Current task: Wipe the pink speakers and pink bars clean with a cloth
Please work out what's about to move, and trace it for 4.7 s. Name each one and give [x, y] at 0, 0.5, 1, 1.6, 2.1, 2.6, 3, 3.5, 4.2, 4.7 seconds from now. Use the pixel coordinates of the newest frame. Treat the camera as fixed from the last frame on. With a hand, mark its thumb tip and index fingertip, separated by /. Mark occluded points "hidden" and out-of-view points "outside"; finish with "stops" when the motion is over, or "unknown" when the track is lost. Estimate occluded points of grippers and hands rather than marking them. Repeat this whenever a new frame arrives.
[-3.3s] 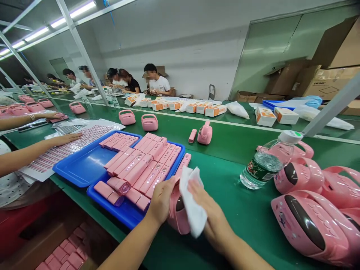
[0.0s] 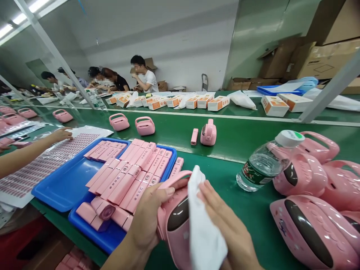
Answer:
white cloth: [202, 225] [185, 233] outside [217, 223] outside outside outside [186, 268] outside [220, 228]
pink speaker with handle and cartoon print: [179, 221] [171, 220] outside hidden hidden hidden outside outside outside outside
left hand: [177, 191]/[191, 178] [178, 203]/[194, 193] [157, 249]/[177, 220] outside/[142, 253] outside outside/[164, 243] outside/[167, 242] outside/[178, 251] [153, 248]/[165, 221] [139, 263]/[167, 237]
right hand: [206, 232]/[197, 204] [196, 261]/[177, 234] outside [219, 226]/[206, 223] outside outside outside outside/[179, 241] outside/[174, 263] [210, 261]/outside

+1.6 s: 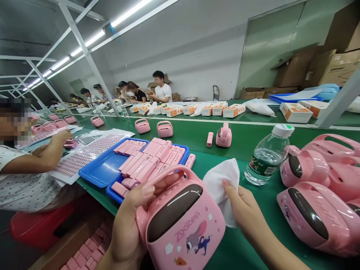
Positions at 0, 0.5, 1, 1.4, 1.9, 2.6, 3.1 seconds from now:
white cloth: [222, 187] [220, 236] [202, 231] [198, 221] [199, 205] [187, 216] [223, 185]
pink speaker with handle and cartoon print: [183, 221] [178, 224] [182, 213] [181, 207] [185, 212] [176, 195] [190, 216]
left hand: [156, 184]/[175, 175] [166, 192]/[185, 181] [174, 196]/[186, 181] [177, 197]/[187, 181] [189, 194]/[194, 190] [178, 186]/[184, 177] [171, 187]/[187, 179]
right hand: [223, 186]/[214, 191] [229, 239]/[207, 205] [219, 243]/[201, 226] [210, 242]/[194, 218] [191, 236]/[194, 189] [194, 234]/[191, 196] [215, 200]/[210, 217]

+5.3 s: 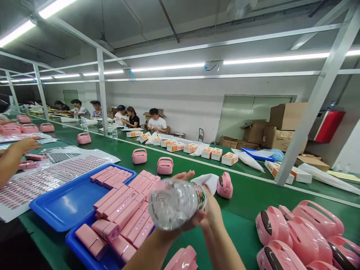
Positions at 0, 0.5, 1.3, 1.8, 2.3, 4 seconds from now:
clear water bottle with green label: [179, 202] [173, 177] [176, 184] [228, 204] [233, 206] [233, 206]
white cloth: hidden [202, 206] [210, 208] [232, 171] [232, 174] hidden
pink speaker with handle and cartoon print: [182, 261] [182, 261] [182, 261] outside outside outside
left hand: [206, 213]/[193, 179] [193, 186]/[186, 176] [194, 190]/[187, 172] outside/[199, 239] [188, 242]/[192, 238] [187, 234]/[193, 234]

